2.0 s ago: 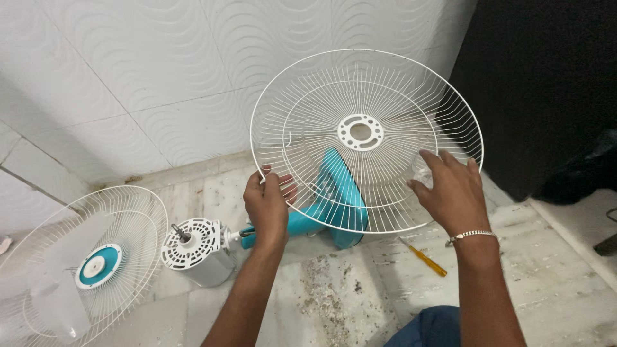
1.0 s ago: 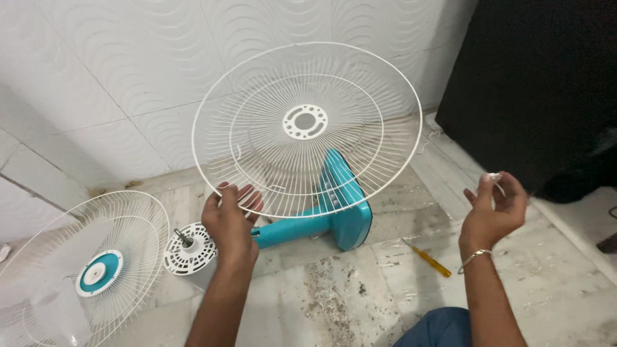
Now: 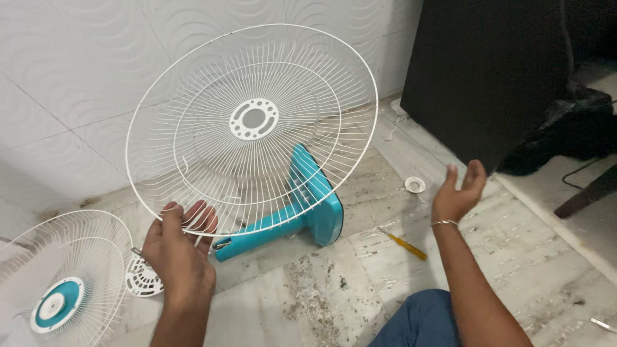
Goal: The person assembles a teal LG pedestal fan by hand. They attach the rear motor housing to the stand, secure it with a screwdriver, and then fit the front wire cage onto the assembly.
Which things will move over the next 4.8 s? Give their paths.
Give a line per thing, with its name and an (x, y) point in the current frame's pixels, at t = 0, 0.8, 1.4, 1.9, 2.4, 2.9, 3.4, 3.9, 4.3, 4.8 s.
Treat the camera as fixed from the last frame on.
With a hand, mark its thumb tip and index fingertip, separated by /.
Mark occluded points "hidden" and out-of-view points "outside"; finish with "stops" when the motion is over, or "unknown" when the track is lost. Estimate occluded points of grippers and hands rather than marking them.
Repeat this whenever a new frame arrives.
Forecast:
white wire rear fan grille: (254, 120) (220, 147) (175, 160) (99, 196) (65, 237) (120, 258) (121, 262) (121, 272) (131, 275) (135, 281)
left hand: (174, 210)/(177, 205) (113, 239)/(124, 229) (65, 291)/(65, 266) outside outside outside outside outside outside outside
right hand: (450, 167)/(474, 161) (383, 204)/(399, 172) (313, 191)/(334, 148) (248, 208)/(266, 166) (222, 220)/(232, 181) (239, 245)/(252, 212) (237, 255)/(254, 221) (234, 257)/(250, 221) (237, 257)/(253, 221) (233, 260)/(257, 224)

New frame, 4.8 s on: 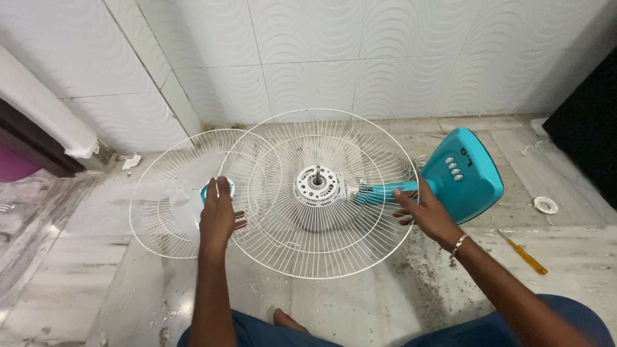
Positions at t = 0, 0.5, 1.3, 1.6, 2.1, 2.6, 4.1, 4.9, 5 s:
white wire rear fan grille: (317, 183) (317, 183) (331, 181) (339, 179) (367, 168) (372, 165) (377, 163) (369, 167) (368, 166)
teal fan stand with motor: (389, 193) (389, 193) (402, 190) (409, 187) (435, 178) stops
left hand: (222, 178)/(214, 179) (210, 174)/(205, 179) (341, 175)/(327, 173) (347, 171)/(336, 174) (374, 159)/(362, 162) (382, 168)/(369, 160) (353, 181)/(345, 156) (293, 181)/(275, 170) (291, 181)/(274, 169)
right hand: (398, 193)/(412, 173) (464, 172)/(462, 160) (467, 206)/(487, 189) (475, 197)/(487, 186) (500, 188)/(518, 177) (503, 185)/(555, 170) (462, 217)/(471, 188) (438, 229)/(450, 193) (438, 228)/(450, 191)

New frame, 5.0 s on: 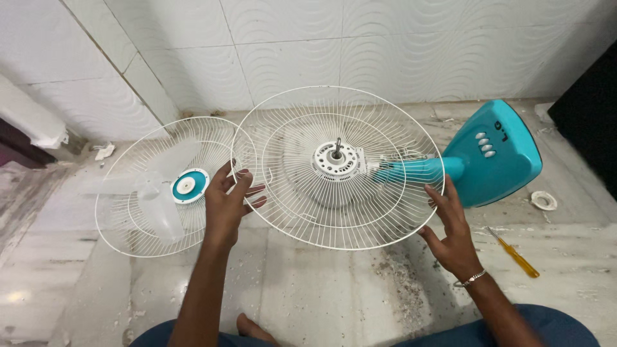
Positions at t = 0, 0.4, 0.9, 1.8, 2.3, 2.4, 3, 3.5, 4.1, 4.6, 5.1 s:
left hand: (249, 175)/(234, 161) (244, 165)/(236, 153) (248, 182)/(232, 172) (252, 177)/(239, 167) (250, 172)/(213, 160) (265, 171)/(234, 149) (320, 158)/(316, 156) (316, 164)/(317, 149) (343, 159)/(337, 149) (337, 154)/(324, 132) (444, 182)/(434, 157)
right hand: (413, 228)/(426, 188) (409, 226)/(419, 190) (421, 224)/(430, 187) (427, 216)/(432, 187) (430, 213)/(439, 183) (434, 211)/(443, 180) (447, 206)/(456, 176) (452, 201)/(462, 175) (468, 194)/(477, 175) (476, 192)/(484, 175) (507, 185)/(514, 170)

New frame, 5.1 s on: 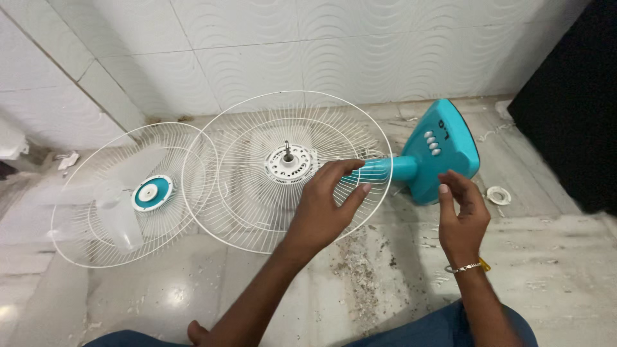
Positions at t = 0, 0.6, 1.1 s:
left hand: (369, 187)/(363, 163) (468, 211)/(460, 190) (471, 211)/(462, 189)
right hand: (443, 187)/(449, 173) (517, 191)/(527, 183) (488, 202)/(496, 185)

